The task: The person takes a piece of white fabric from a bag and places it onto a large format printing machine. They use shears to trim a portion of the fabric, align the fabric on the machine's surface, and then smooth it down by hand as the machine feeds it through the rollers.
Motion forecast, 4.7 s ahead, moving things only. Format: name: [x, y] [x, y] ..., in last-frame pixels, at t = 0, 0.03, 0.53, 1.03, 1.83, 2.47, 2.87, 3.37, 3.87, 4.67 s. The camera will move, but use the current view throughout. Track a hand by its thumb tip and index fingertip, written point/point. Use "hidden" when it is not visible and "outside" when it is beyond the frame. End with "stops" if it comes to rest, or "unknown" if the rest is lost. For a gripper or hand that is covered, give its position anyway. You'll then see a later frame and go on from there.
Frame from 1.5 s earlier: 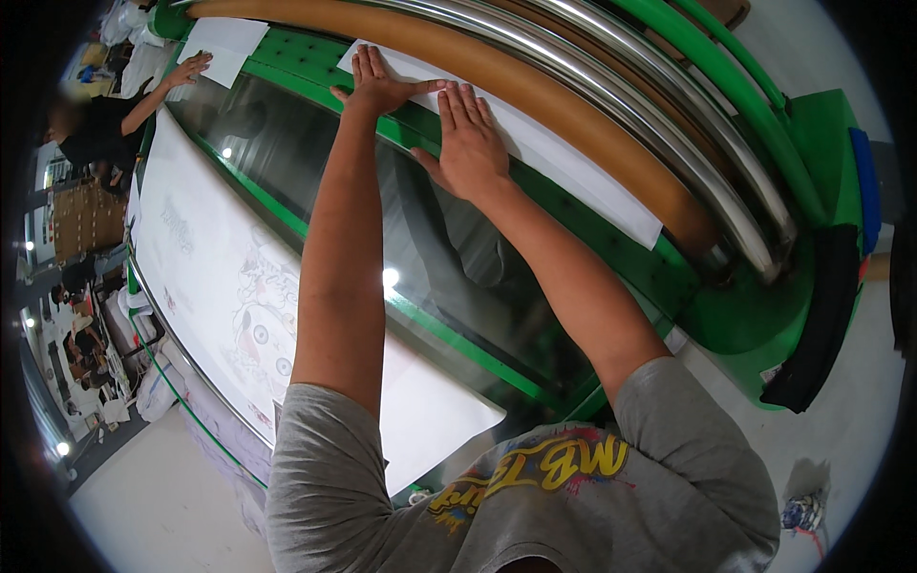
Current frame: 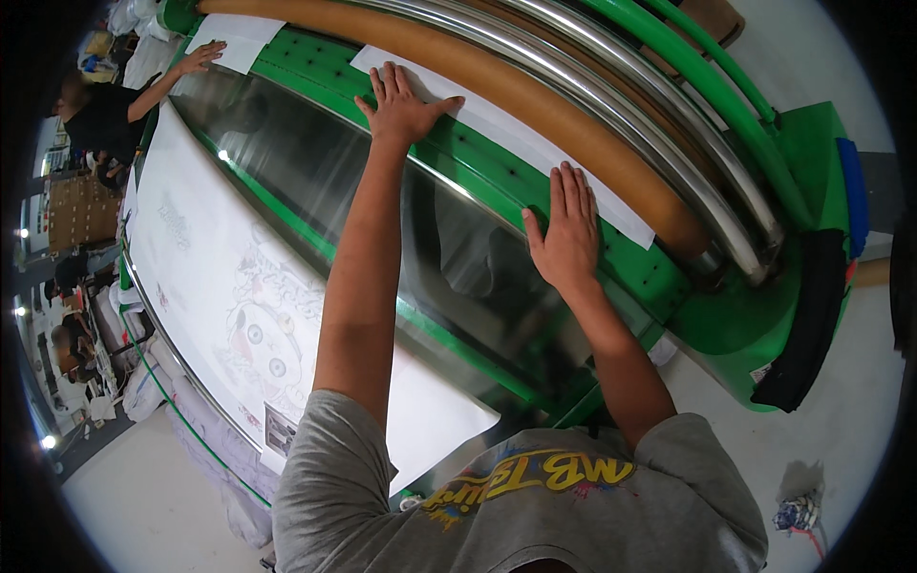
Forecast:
white fabric piece: [513, 132] [512, 132] [534, 142] [557, 199] [538, 315] stops
right hand: [530, 208]/[561, 169] [532, 209]/[562, 169] [555, 226]/[586, 188] [587, 249]/[616, 215] [484, 370]/[471, 338] [495, 334]/[503, 326] [559, 293]/[551, 281] [537, 296]/[523, 271] [516, 278]/[496, 251] [522, 268]/[502, 243]

